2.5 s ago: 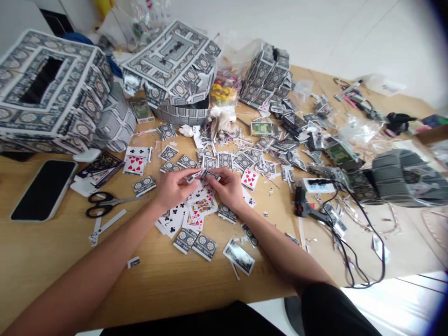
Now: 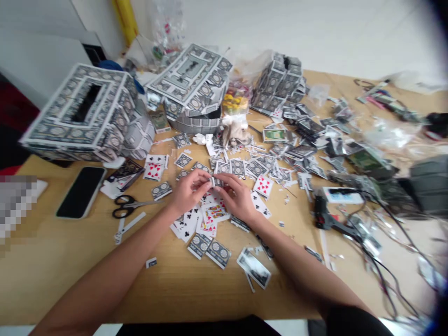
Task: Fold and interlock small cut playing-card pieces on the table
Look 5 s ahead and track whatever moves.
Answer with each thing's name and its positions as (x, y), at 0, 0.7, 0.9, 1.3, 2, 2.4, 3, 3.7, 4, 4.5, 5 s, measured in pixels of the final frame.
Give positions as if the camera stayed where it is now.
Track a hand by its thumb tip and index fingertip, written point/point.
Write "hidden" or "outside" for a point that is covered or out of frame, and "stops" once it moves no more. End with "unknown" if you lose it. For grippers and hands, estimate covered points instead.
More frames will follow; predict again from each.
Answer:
left hand: (212, 184)/(209, 180) (211, 185)/(208, 180) (212, 185)/(209, 181) (212, 186)/(207, 194) (212, 186)/(207, 194) (212, 187)/(207, 195) (212, 187)/(205, 196) (213, 195)/(204, 198) (216, 197)/(213, 188) stops
right hand: (215, 188)/(211, 177) (215, 188)/(209, 179) (215, 188)/(209, 179) (216, 189)/(210, 179) (217, 189)/(210, 179) (215, 190)/(210, 179) (214, 192)/(210, 181) (213, 194)/(209, 185) (214, 190)/(216, 184) stops

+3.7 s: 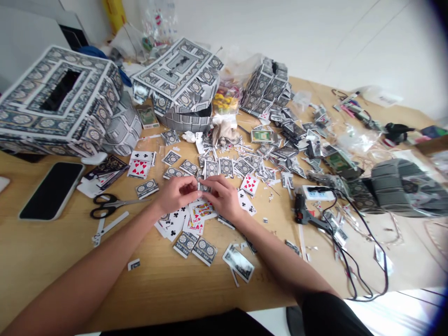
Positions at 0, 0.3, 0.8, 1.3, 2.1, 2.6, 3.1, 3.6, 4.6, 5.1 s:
folded grey playing-card pieces: (203, 187) (205, 184) (203, 184) (203, 184) (200, 185) (199, 183) (200, 181) (201, 182) (201, 189) (193, 185)
left hand: (202, 192)/(193, 195) (205, 194)/(202, 186) (204, 192)/(202, 184) (204, 195)/(198, 185) (196, 181)/(198, 179) (196, 182)/(200, 175) (199, 186)/(203, 175) (204, 188)/(201, 188) (212, 200)/(210, 174) (205, 192)/(200, 168)
right hand: (202, 192)/(198, 182) (203, 188)/(205, 181) (203, 191)/(206, 183) (203, 192)/(205, 182) (211, 185)/(202, 177) (206, 184)/(201, 179) (205, 184)/(205, 170) (220, 186)/(207, 175) (209, 187)/(208, 180) (215, 180)/(217, 169)

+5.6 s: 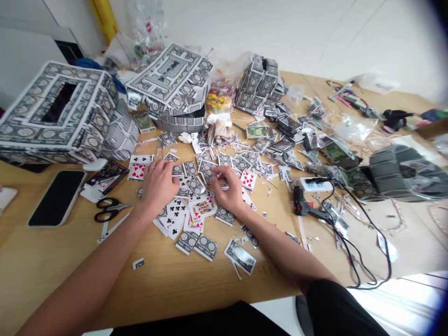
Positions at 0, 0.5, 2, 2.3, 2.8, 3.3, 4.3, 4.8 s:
left hand: (172, 176)/(176, 165) (205, 190)/(200, 175) (197, 185)/(195, 172) (200, 187)/(199, 167) (204, 191)/(201, 169) (200, 190)/(203, 171) (194, 181)/(196, 175) (192, 179)/(194, 174)
right hand: (214, 178)/(211, 173) (203, 187)/(203, 174) (219, 170)/(213, 166) (202, 188)/(200, 171) (203, 193)/(205, 168) (202, 187)/(200, 174) (210, 177)/(210, 168) (209, 177)/(208, 173)

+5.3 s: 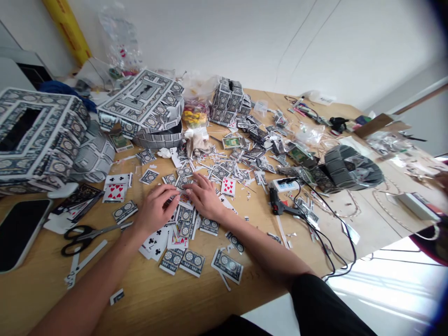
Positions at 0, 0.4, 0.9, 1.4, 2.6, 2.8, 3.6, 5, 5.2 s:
left hand: (177, 196)/(180, 195) (178, 197)/(179, 198) (178, 196)/(178, 186) (182, 203)/(181, 184) (174, 195)/(172, 190) (172, 193)/(167, 189) (184, 203)/(184, 184) (177, 198)/(177, 187) (177, 197)/(176, 187)
right hand: (188, 191)/(183, 189) (190, 195)/(179, 188) (186, 192)/(186, 185) (181, 204)/(181, 189) (183, 199)/(176, 197) (185, 194)/(182, 197) (184, 203)/(185, 195) (182, 199)/(182, 178) (182, 197)/(182, 179)

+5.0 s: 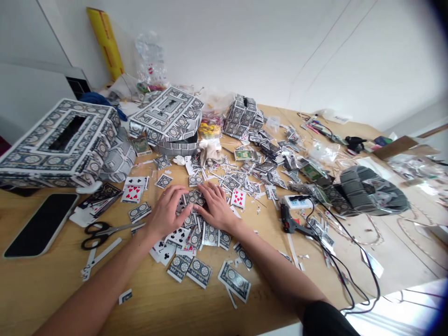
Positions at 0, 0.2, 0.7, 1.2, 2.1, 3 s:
left hand: (189, 205)/(190, 193) (189, 203)/(190, 194) (188, 199)/(187, 186) (192, 204)/(192, 187) (194, 210)/(202, 193) (194, 209)/(193, 193)
right hand: (194, 206)/(195, 185) (194, 204)/(195, 186) (193, 206)/(193, 194) (197, 200)/(197, 188) (197, 203)/(206, 207) (198, 200)/(201, 200)

